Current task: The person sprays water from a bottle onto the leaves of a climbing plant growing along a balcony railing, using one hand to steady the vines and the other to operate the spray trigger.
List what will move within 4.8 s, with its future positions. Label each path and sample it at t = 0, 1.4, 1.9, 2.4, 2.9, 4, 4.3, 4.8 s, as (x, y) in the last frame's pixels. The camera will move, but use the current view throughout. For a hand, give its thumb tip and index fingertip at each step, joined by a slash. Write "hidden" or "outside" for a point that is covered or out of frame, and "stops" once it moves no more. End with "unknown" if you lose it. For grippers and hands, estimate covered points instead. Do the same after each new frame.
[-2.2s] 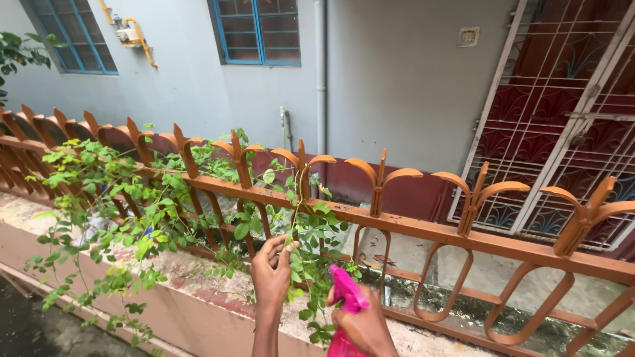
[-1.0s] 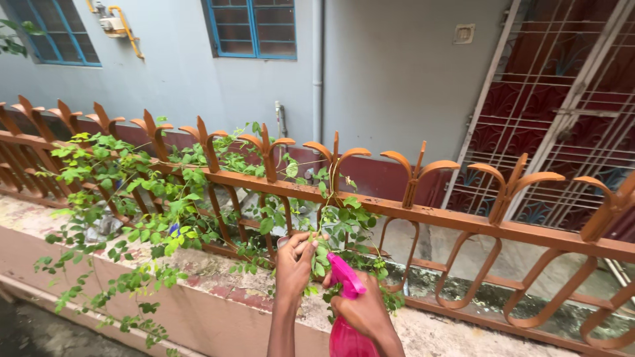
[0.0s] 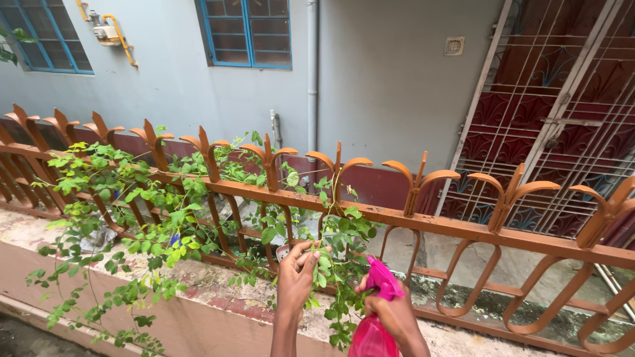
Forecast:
pink spray bottle: (378, 316) (232, 324) (228, 316) (254, 298) (270, 296) (264, 304) (265, 295) (266, 301)
left hand: (317, 251)/(316, 239) (252, 314)/(251, 273) (250, 297)/(244, 265) (261, 265)/(266, 261) (271, 272)/(276, 264) (278, 268)/(283, 269) (278, 265)/(281, 266) (279, 270)/(283, 271)
right hand: (371, 308)/(362, 288) (204, 302)/(222, 281) (214, 307)/(237, 266) (275, 267)/(272, 259) (290, 268)/(285, 263) (288, 262)/(287, 258) stops

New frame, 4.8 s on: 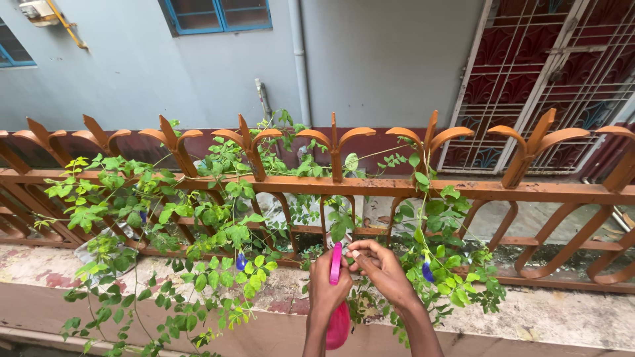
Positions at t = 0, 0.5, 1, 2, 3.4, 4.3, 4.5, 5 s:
pink spray bottle: (335, 302) (337, 299) (330, 297) (311, 305) (342, 350) (340, 356) (341, 356) (338, 351)
left hand: (341, 266)/(344, 266) (339, 261)/(343, 260) (331, 264)/(336, 258) (318, 272)/(314, 254) (330, 283)/(323, 276) (315, 276)/(316, 267) (310, 276)/(314, 269) (310, 273)/(312, 267)
right hand: (355, 255)/(349, 249) (353, 258)/(347, 250) (346, 268)/(338, 255) (293, 293)/(307, 261) (331, 328)/(332, 323) (327, 335)/(324, 327) stops

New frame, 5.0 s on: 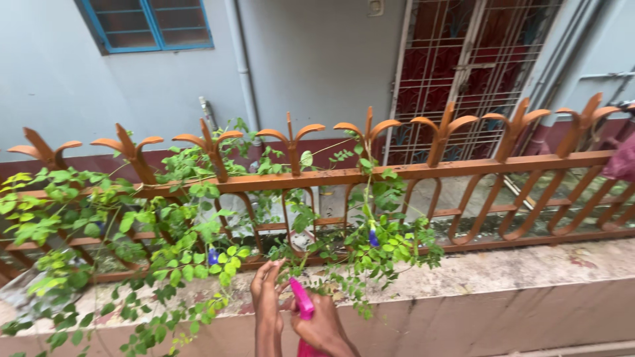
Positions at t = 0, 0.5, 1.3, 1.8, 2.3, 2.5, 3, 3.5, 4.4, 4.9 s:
pink spray bottle: (309, 327) (309, 319) (324, 318) (334, 319) (350, 320) (353, 319) (339, 313) (337, 316) (329, 325) (341, 318)
left hand: (276, 265)/(277, 260) (269, 268)/(269, 264) (279, 266)/(286, 270) (297, 272)/(303, 285) (289, 280)/(316, 279) (276, 282)/(306, 268) (278, 255)/(284, 246) (276, 257)/(288, 242) (277, 258)/(289, 247) (274, 261)/(289, 248)
right hand: (298, 313)/(293, 308) (300, 314)/(294, 307) (320, 319)/(317, 312) (332, 326)/(331, 321) (345, 320)/(344, 318) (347, 317)/(344, 314) (328, 316)/(327, 310) (325, 315)/(319, 309) (319, 322)/(313, 316) (331, 300)/(328, 295)

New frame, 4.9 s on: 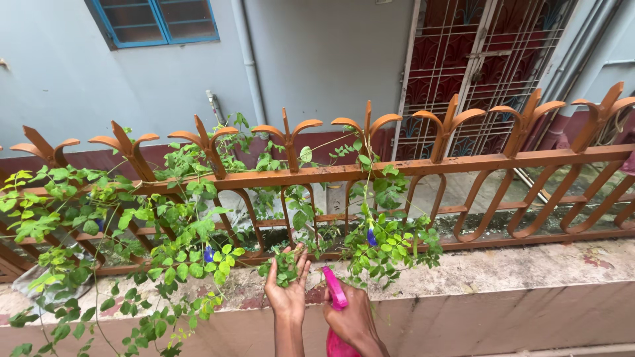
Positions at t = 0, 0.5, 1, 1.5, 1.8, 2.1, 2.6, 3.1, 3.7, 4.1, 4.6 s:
pink spray bottle: (340, 319) (337, 317) (340, 314) (341, 328) (341, 327) (340, 327) (343, 324) (343, 333) (338, 335) (334, 338) (331, 318)
left hand: (272, 261)/(288, 247) (270, 260)/(286, 247) (270, 262)/(286, 248) (270, 262)/(287, 249) (269, 262)/(286, 249) (270, 263)/(287, 250) (268, 266)/(285, 254) (271, 270)/(284, 262) (269, 273)/(283, 268) (268, 278)/(280, 274) (267, 284)/(277, 281)
right hand: (330, 301)/(327, 295) (326, 306)/(325, 302) (329, 297)/(326, 296) (325, 296)/(327, 296) (329, 309)/(323, 300) (327, 302)/(323, 299) (332, 304)/(326, 297) (328, 302)/(329, 302) (325, 316)/(320, 303) (320, 329)/(314, 313) (322, 303)/(314, 289)

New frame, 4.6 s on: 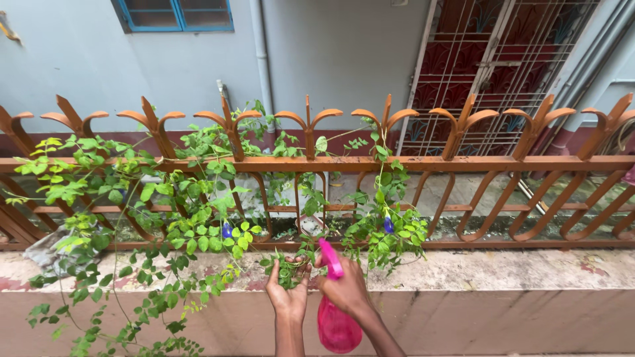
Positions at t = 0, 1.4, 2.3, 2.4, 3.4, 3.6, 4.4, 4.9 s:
pink spray bottle: (336, 297) (315, 319) (315, 314) (316, 315) (332, 312) (340, 313) (305, 317) (285, 339)
left hand: (275, 262)/(284, 260) (232, 239)/(236, 238) (246, 244)/(249, 242) (247, 244)/(248, 242) (250, 235)/(250, 234) (249, 236)/(249, 234) (238, 246)/(241, 242) (233, 257)/(237, 252)
right hand: (328, 282)/(321, 269) (297, 315)/(280, 300) (298, 312)/(286, 300) (298, 311)/(286, 300) (316, 308)/(303, 296) (323, 314)/(312, 304) (294, 333)/(279, 312) (274, 338)/(258, 318)

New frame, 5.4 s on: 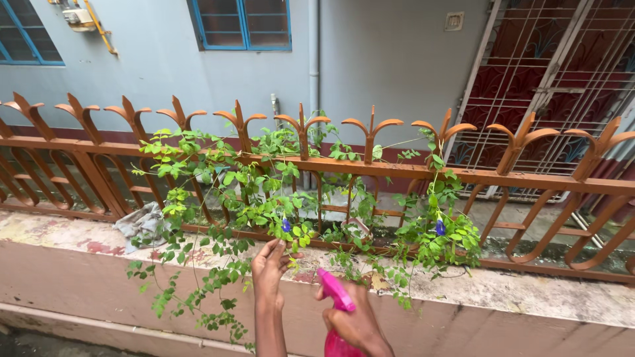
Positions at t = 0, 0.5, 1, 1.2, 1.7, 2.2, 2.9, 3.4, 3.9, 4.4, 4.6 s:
pink spray bottle: (340, 321) (341, 306) (332, 313) (329, 317) (344, 312) (331, 311) (312, 328) (303, 330) (298, 325) (298, 319) (296, 316)
left hand: (283, 243)/(286, 239) (283, 244)/(288, 241) (287, 248)/(291, 242) (287, 249)/(292, 244) (266, 244)/(269, 241) (251, 247)/(258, 247) (218, 287)/(231, 286) (224, 286)/(238, 287) (225, 284)/(238, 284) (223, 275)/(238, 274) (245, 272)/(252, 264)
right hand: (334, 315)/(320, 295) (333, 294)/(318, 278) (323, 306)/(308, 291) (320, 316)/(308, 300) (334, 302)/(323, 290) (325, 312)/(311, 297) (303, 315)/(297, 316) (294, 315)/(288, 321) (288, 316)/(282, 319) (286, 305)/(280, 307) (284, 303)/(274, 298)

